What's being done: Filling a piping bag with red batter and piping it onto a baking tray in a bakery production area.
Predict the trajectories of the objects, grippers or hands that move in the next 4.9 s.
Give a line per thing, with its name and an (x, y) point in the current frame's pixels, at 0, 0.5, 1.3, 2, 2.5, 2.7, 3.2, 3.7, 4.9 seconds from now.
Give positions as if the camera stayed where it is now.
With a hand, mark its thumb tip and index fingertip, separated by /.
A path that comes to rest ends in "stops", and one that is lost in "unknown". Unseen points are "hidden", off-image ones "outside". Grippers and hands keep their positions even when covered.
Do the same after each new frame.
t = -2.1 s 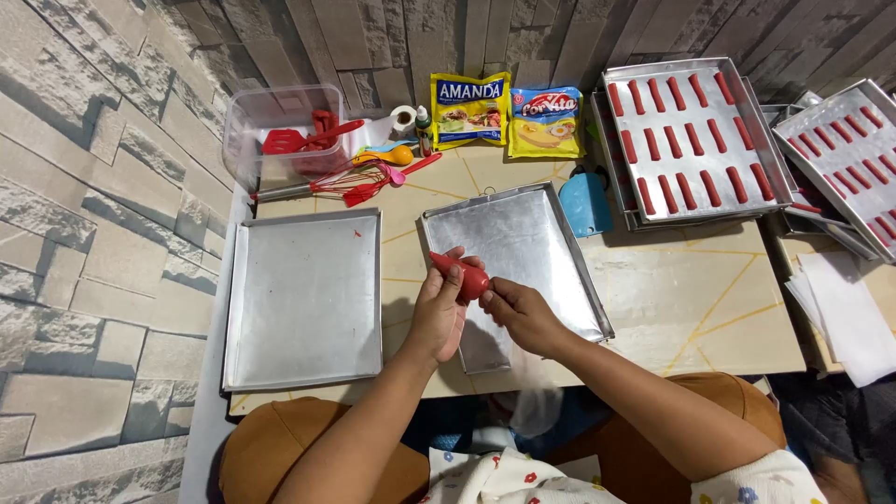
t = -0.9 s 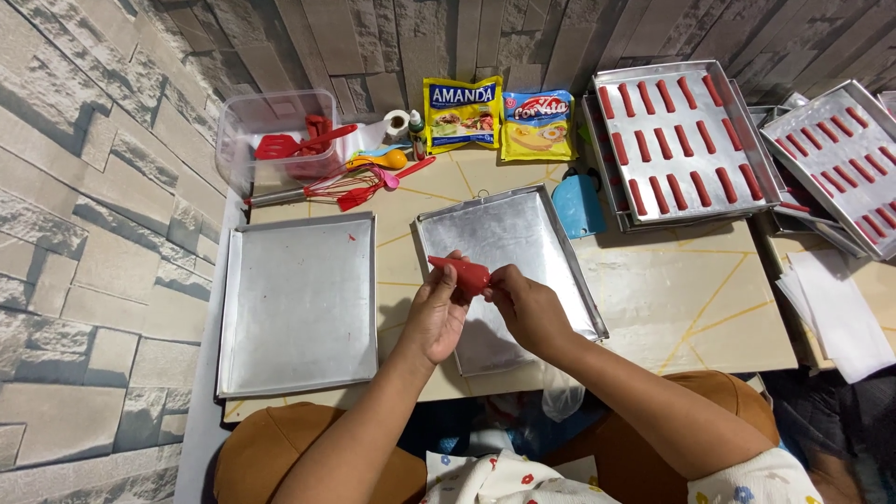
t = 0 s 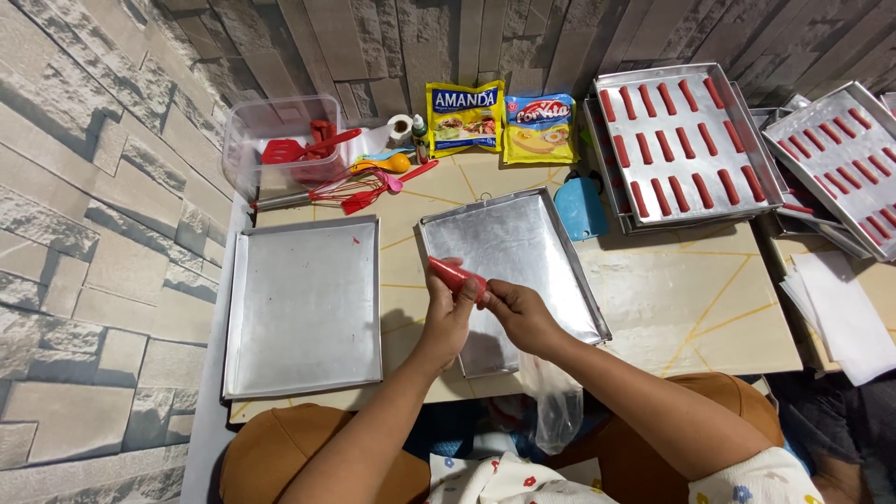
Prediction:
piping bag with red batter: (466, 284) (464, 278) (468, 287) (488, 298) (523, 275) (535, 265) (522, 273) (476, 281) (460, 286)
metal baking tray with hanging loop: (514, 280) (514, 280) (514, 280) (514, 280) (514, 280) (511, 279) (531, 286) stops
left hand: (469, 280)/(454, 263) (472, 282)/(462, 264) (451, 271)/(469, 264) (477, 284)/(493, 278) (467, 298)/(461, 273) (452, 329)/(448, 312) (497, 363)/(496, 349) (440, 304)/(422, 262) (439, 297)/(435, 250)
right hand: (480, 288)/(475, 309) (482, 310)/(480, 309) (479, 297)/(469, 295) (470, 329)/(476, 283) (508, 294)/(499, 268) (517, 274)/(515, 265) (508, 284)/(514, 272) (461, 285)/(478, 281) (450, 294)/(469, 293)

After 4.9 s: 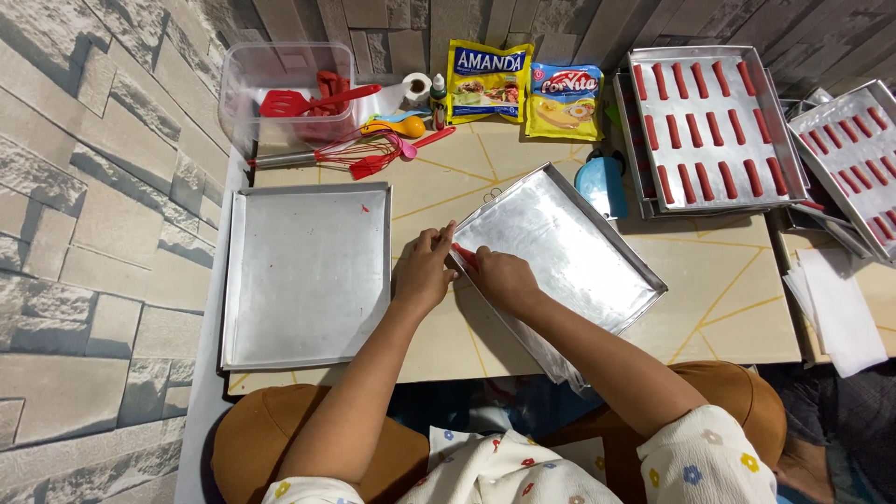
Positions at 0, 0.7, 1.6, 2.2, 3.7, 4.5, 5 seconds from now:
piping bag with red batter: (476, 263) (479, 269) (490, 282) (494, 285) (490, 244) (489, 247) (494, 254)
right hand: (466, 270)/(484, 270) (475, 278)/(489, 279) (486, 291)/(499, 290) (487, 291)/(502, 292) (482, 251)/(495, 253) (480, 250)/(496, 258) (485, 257)/(500, 265)

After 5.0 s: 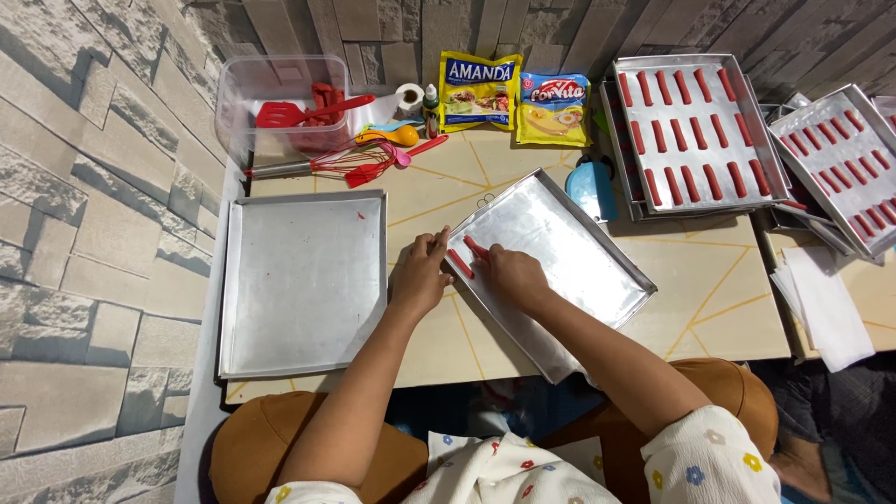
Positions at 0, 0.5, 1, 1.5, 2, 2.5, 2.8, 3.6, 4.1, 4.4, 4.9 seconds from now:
piping bag with red batter: (489, 258) (492, 263) (497, 270) (500, 274) (512, 279) (511, 234) (503, 235) (499, 237) (501, 241) (504, 245) (508, 251)
right hand: (480, 261)/(495, 268) (493, 273)/(498, 273) (501, 279)/(502, 278) (506, 283)/(507, 281) (503, 289)/(518, 290) (504, 240)/(512, 242) (495, 237)/(505, 244) (490, 236)/(504, 244) (494, 242)/(507, 251) (499, 248)/(511, 254) (508, 254)/(514, 259)

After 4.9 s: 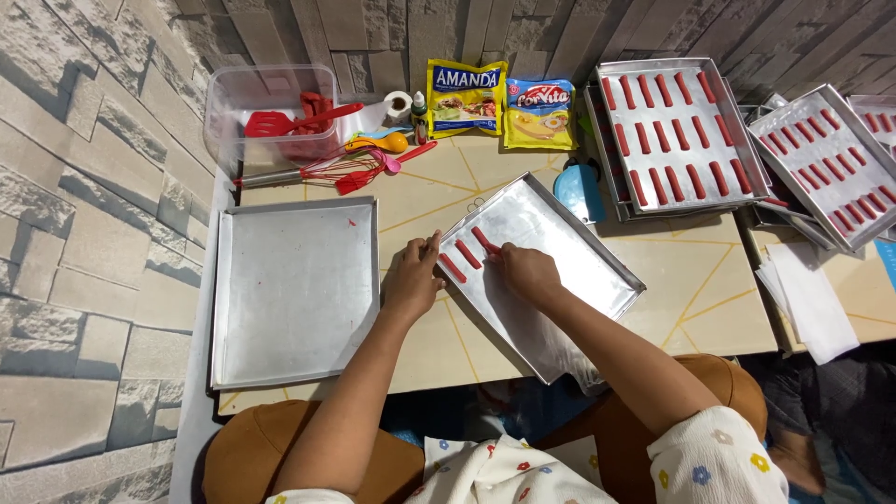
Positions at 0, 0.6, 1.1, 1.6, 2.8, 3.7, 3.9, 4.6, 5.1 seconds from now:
piping bag with red batter: (500, 255) (504, 260) (506, 262) (522, 249) (503, 227) (508, 234) (510, 236) (516, 247) (518, 250)
right hand: (500, 257)/(507, 263) (504, 264)/(511, 268) (503, 264)/(513, 270) (511, 254)/(522, 260) (495, 227)/(507, 238) (502, 235)/(516, 245) (504, 238)/(517, 247) (516, 249)/(524, 256) (517, 251)/(527, 259)

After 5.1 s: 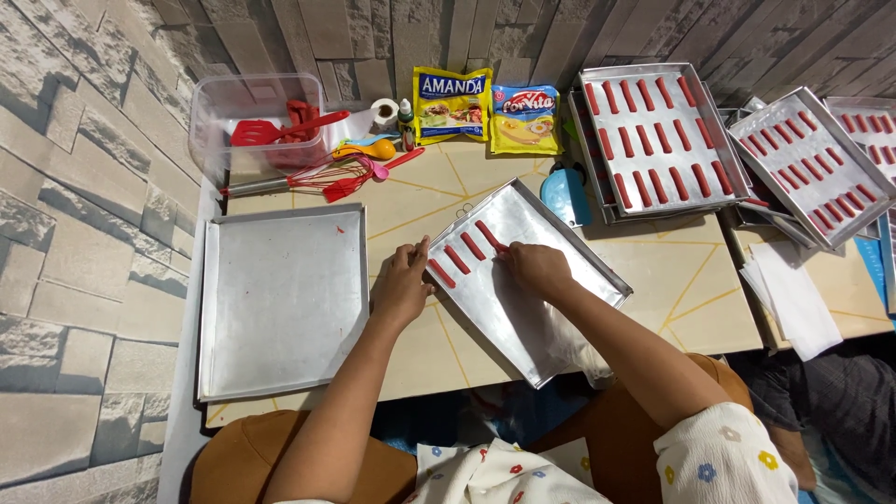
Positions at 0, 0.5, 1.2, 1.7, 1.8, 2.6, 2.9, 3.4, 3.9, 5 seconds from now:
piping bag with red batter: (507, 253) (518, 254) (512, 219) (509, 220) (508, 219) (508, 222) (511, 227) (516, 233) (522, 239) (541, 244)
right hand: (506, 255)/(515, 262) (509, 255)/(523, 264) (504, 222)/(513, 228) (504, 222)/(514, 227) (502, 221)/(513, 228) (502, 222)/(514, 233) (505, 226)/(519, 237) (513, 232)/(524, 243) (520, 238)/(527, 248) (532, 246)/(546, 257)

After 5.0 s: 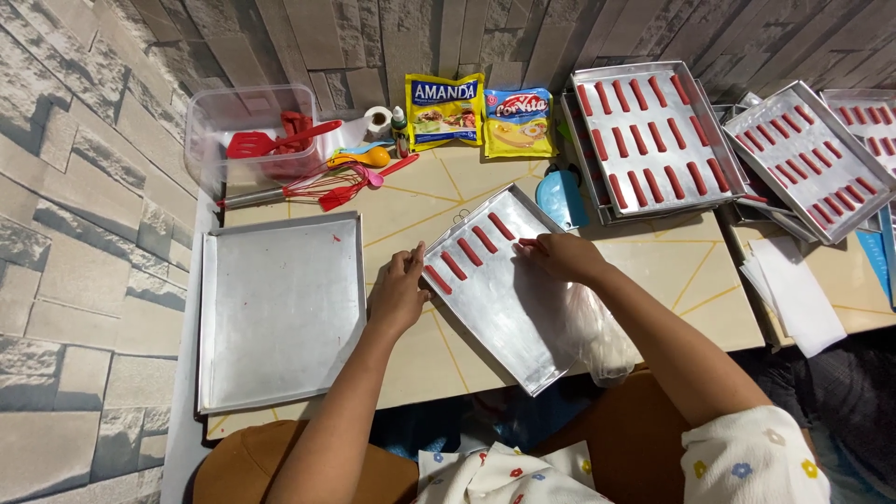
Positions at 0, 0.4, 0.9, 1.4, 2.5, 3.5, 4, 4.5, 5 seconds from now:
piping bag with red batter: (536, 246) (554, 234) (550, 223) (541, 230) (516, 221) (506, 218) (509, 221) (512, 228) (516, 234)
left hand: (425, 293)/(419, 246) (417, 271)/(417, 247) (412, 276)/(415, 255) (404, 300)/(399, 273) (464, 336)/(419, 262) stops
right hand: (528, 249)/(542, 260) (543, 251)/(540, 230) (534, 235)/(533, 223) (529, 232)/(531, 242) (505, 223)/(518, 230) (499, 224)/(516, 231) (504, 231)/(520, 234) (519, 234)/(526, 239) (530, 246)/(533, 243)

